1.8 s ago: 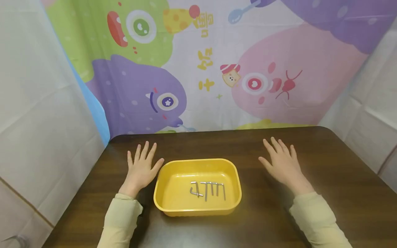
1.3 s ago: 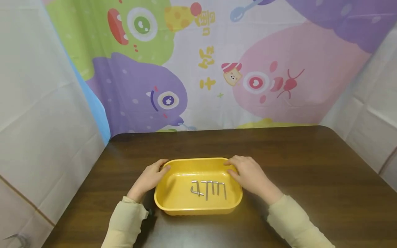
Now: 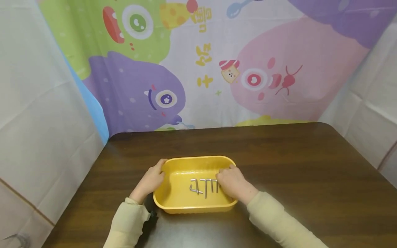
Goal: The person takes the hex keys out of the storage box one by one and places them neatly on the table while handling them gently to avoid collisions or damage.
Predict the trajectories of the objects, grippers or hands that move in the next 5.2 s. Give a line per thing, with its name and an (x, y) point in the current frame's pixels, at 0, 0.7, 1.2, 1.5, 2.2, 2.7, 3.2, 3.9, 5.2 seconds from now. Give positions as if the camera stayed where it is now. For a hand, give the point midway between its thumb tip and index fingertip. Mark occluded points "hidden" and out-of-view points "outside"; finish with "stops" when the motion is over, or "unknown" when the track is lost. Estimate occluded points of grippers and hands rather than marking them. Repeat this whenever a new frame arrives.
silver hex key: (222, 188) (218, 181) (221, 174) (229, 174) (249, 171) (249, 175) (250, 180) stops
right hand: (220, 179) (216, 175) (218, 171) (222, 162) (240, 157) (241, 163) (241, 168) (242, 169) (242, 172)

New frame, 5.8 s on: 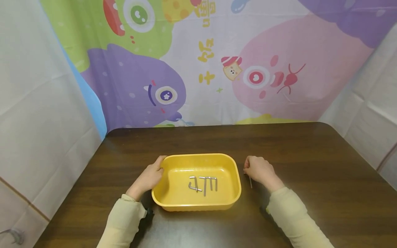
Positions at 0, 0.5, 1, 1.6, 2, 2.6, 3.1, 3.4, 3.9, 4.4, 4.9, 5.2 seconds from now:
right hand: (241, 167) (231, 161) (214, 172) (214, 178) (213, 181) (215, 182) (216, 184) (215, 184) (214, 181) (214, 180) (217, 178) (217, 177)

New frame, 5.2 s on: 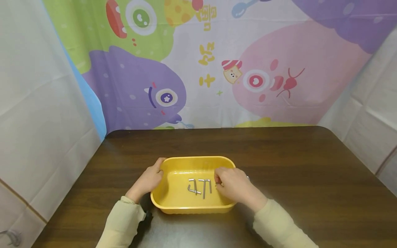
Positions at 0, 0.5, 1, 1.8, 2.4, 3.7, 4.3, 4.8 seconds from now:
silver hex key: (218, 184) (222, 179) (228, 174) (237, 171) (248, 173) (259, 180) stops
right hand: (217, 179) (221, 171) (226, 165) (233, 161) (239, 160) (251, 171) stops

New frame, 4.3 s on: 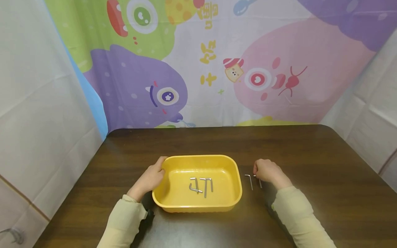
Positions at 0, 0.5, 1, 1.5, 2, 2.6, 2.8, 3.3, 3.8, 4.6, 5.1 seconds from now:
right hand: (253, 172) (253, 171) (253, 172) (252, 171) (249, 167) (234, 163) (224, 167) (208, 180) (208, 183) (210, 183) (211, 186)

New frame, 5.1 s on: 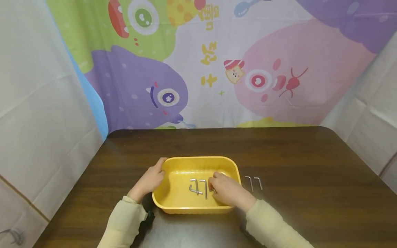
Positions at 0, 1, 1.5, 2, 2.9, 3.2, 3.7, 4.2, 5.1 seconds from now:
silver hex key: (214, 189) (214, 191) (216, 185) (231, 174) (263, 171) (266, 177) (267, 181) stops
right hand: (211, 188) (213, 188) (214, 182) (229, 167) (255, 164) (259, 167) (260, 172) stops

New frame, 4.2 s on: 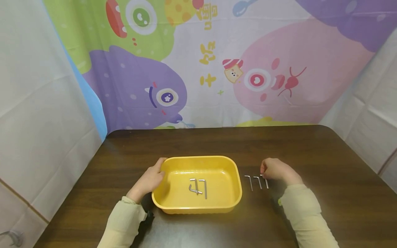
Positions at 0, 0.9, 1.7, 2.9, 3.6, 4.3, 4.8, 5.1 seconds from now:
right hand: (259, 173) (260, 174) (250, 165) (218, 163) (200, 179) (199, 183) (202, 185) (204, 186)

